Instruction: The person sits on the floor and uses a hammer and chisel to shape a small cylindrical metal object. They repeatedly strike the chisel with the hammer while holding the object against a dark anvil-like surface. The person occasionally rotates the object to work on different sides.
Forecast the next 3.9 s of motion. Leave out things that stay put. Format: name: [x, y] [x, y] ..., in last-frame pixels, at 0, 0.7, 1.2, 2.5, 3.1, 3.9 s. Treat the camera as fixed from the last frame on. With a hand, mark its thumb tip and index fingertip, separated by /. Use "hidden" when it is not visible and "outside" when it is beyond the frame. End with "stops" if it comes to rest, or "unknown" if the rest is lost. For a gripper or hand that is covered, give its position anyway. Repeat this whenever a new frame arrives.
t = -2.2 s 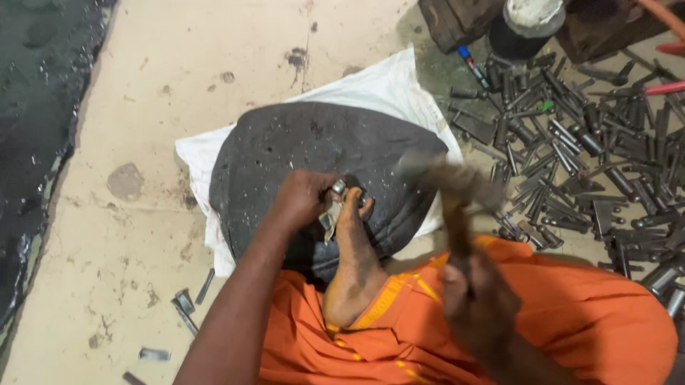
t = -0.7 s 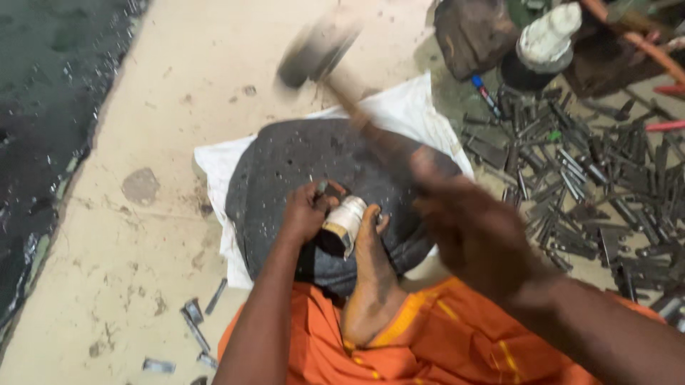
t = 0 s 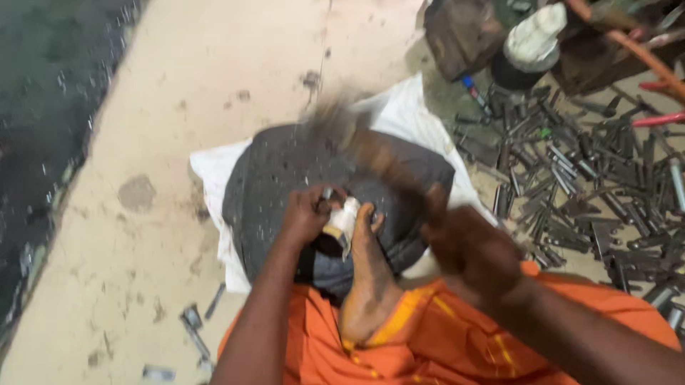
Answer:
wooden-handled hammer: [383, 166] [391, 221] [386, 213] [458, 230] [467, 219] [486, 173]
small steel chisel: [326, 195] [328, 205] [329, 207] [293, 210] [301, 220] [328, 186]
left hand: [333, 201]/[336, 195] [328, 210]/[337, 197] [330, 216]/[335, 200] [299, 208]/[299, 210] [306, 213]/[308, 217] [340, 193]/[334, 180]
right hand: [420, 234]/[406, 198] [430, 257]/[431, 224] [427, 263]/[424, 241] [475, 280]/[481, 252] [486, 272]/[490, 249] [508, 242]/[510, 211]

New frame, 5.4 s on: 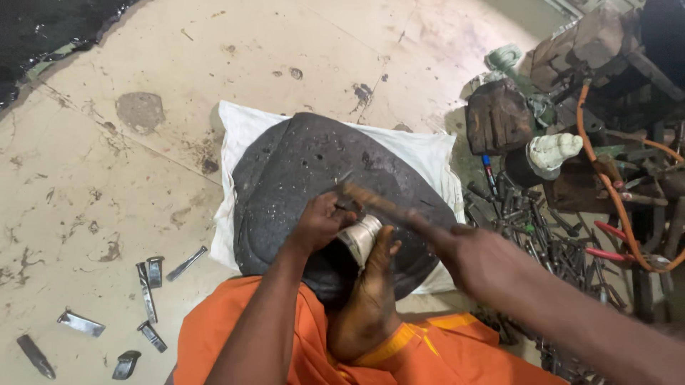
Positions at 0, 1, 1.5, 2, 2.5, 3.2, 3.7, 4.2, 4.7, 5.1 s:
wooden-handled hammer: [391, 211] [382, 202] [405, 202] [409, 237] [425, 225] [413, 267] [396, 251] [393, 269] [453, 266] [411, 204]
small steel chisel: [342, 203] [343, 209] [344, 212] [347, 212] [347, 216] [339, 218] [348, 222] [351, 226] [292, 175] [310, 203]
left hand: [355, 216]/[360, 209] [354, 220]/[357, 209] [356, 223]/[356, 211] [351, 222]/[351, 211] [347, 224]/[354, 216] [333, 222]/[341, 214] [338, 227]/[351, 218] [339, 229]/[355, 220] [310, 192]/[314, 184] [326, 216]/[331, 209]
right hand: [453, 245]/[427, 196] [468, 262]/[453, 220] [456, 284]/[451, 258] [459, 294]/[453, 265] [449, 302]/[452, 267] [428, 327]/[432, 305] [419, 322]/[424, 304] [422, 329]/[432, 313] [443, 315]/[462, 286] [437, 276]/[445, 229]

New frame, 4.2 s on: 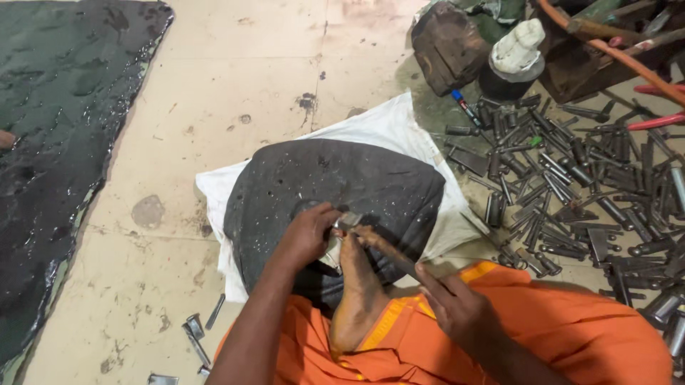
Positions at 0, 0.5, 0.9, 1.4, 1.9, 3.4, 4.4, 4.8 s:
wooden-handled hammer: [385, 248] [433, 225] [344, 193] [290, 177] [345, 226] [384, 236] [448, 240] [485, 214]
small steel chisel: [338, 225] [273, 205] [305, 217] [310, 219] [313, 219] [323, 225] [289, 238] [293, 222]
left hand: [329, 231]/[339, 218] [296, 210]/[296, 203] [324, 222]/[325, 215] [324, 222]/[323, 213] [323, 222]/[326, 219] [322, 233]/[329, 215] [294, 233]/[299, 241] [311, 220]/[305, 214]
right hand: [436, 293]/[436, 276] [440, 274]/[448, 240] [397, 246]/[381, 202] [376, 244]/[350, 201] [415, 258]/[381, 221] [420, 286]/[421, 259] [465, 290]/[471, 266] [491, 269]/[503, 235]

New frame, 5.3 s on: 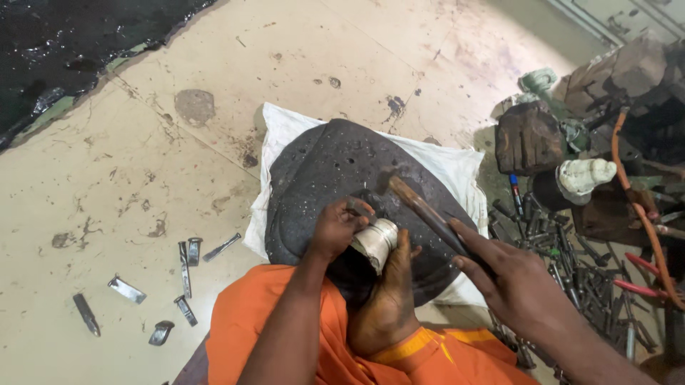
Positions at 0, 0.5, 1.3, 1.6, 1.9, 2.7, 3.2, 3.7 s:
wooden-handled hammer: [426, 212] [415, 204] [448, 232] [477, 251] [462, 241] [412, 273] [425, 263] [412, 275]
small steel chisel: [352, 210] [365, 214] [371, 220] [370, 221] [367, 222] [363, 227] [364, 231] hidden
left hand: [369, 221]/[369, 211] [375, 225]/[377, 214] [373, 223]/[377, 217] [366, 219]/[372, 213] [372, 226]/[378, 218] [363, 233]/[372, 223] [361, 233]/[372, 224] [360, 234]/[377, 227]
right hand: [467, 264]/[463, 217] [455, 269]/[443, 221] [477, 297]/[474, 267] [476, 303]/[480, 274] [478, 305]/[487, 276] [455, 324]/[457, 296] [447, 326]/[454, 303] [439, 325]/[446, 299]

